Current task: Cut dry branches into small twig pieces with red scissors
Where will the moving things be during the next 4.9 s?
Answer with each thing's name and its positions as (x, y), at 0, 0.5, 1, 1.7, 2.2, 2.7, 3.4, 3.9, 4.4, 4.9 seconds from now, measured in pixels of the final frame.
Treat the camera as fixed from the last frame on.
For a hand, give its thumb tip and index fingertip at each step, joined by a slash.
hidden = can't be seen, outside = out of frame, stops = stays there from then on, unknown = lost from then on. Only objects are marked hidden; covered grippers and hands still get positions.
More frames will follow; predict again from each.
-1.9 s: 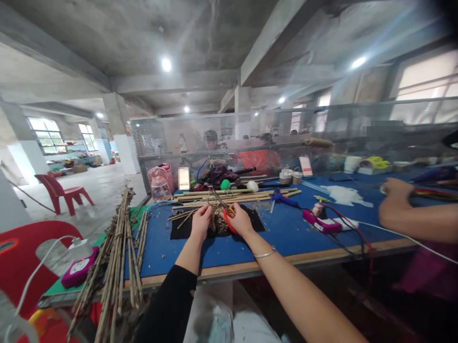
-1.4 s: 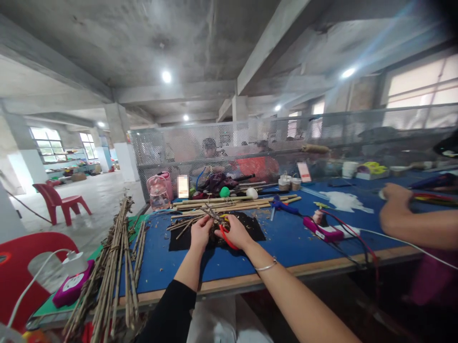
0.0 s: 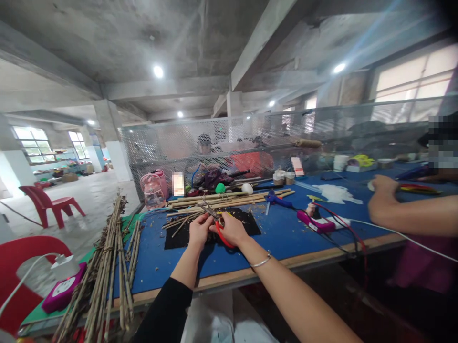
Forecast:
left hand: (214, 217)/(212, 213) (212, 216)/(211, 213) (210, 216)/(209, 213) (209, 216)/(211, 214) (211, 217)/(212, 215) (208, 215)/(211, 217) (207, 217)/(211, 222) (210, 218)/(214, 223) (206, 219)/(212, 219) (203, 218)/(206, 216)

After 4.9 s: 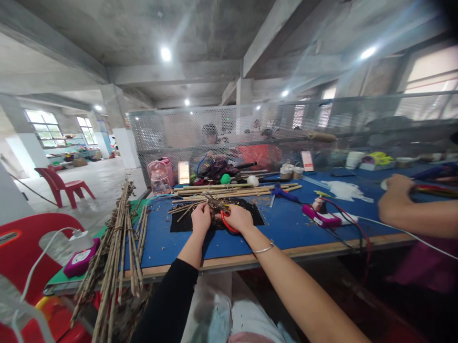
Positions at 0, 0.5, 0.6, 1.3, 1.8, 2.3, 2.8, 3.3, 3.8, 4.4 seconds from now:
small dry twig: (208, 204) (211, 205) stops
left hand: (208, 206)/(211, 204) (212, 202)/(216, 204) (213, 203)/(216, 204) (214, 203)/(217, 206) (219, 208)/(220, 208) (219, 207)/(217, 203) (218, 208)/(218, 206) (219, 207)/(217, 204) stops

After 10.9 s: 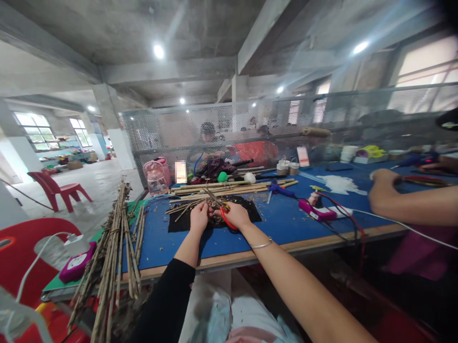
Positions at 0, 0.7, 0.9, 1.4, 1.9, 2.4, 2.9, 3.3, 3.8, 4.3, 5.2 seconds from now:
red-handled scissors: (222, 207) (229, 201) (226, 203) (223, 204) (223, 204) (219, 205) stops
right hand: (216, 212)/(225, 211) (224, 200)/(230, 207) (221, 204)/(228, 208) (218, 207)/(226, 209) (219, 207)/(226, 209) (215, 215)/(222, 206) stops

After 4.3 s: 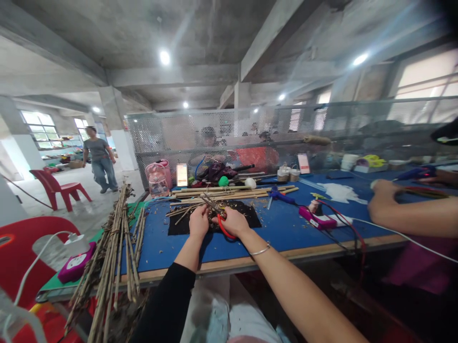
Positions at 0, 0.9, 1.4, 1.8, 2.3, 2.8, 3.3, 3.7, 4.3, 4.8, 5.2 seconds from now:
red-handled scissors: (218, 212) (219, 213) (219, 213) (221, 210) (224, 205) (219, 207) (216, 210) stops
left hand: (206, 210)/(209, 205) (205, 212)/(210, 206) (206, 212)/(209, 208) (207, 211)/(209, 207) (210, 212)/(211, 207) (209, 207)/(209, 203) (211, 206)/(211, 203) (212, 207)/(213, 204) (212, 210)/(215, 208) stops
right hand: (213, 219)/(224, 217) (214, 219)/(225, 214) (214, 219)/(224, 218) (218, 216)/(228, 212) (229, 209)/(229, 202) (220, 212)/(224, 206) (212, 222)/(219, 207) (212, 226)/(219, 206) (212, 218)/(222, 213) stops

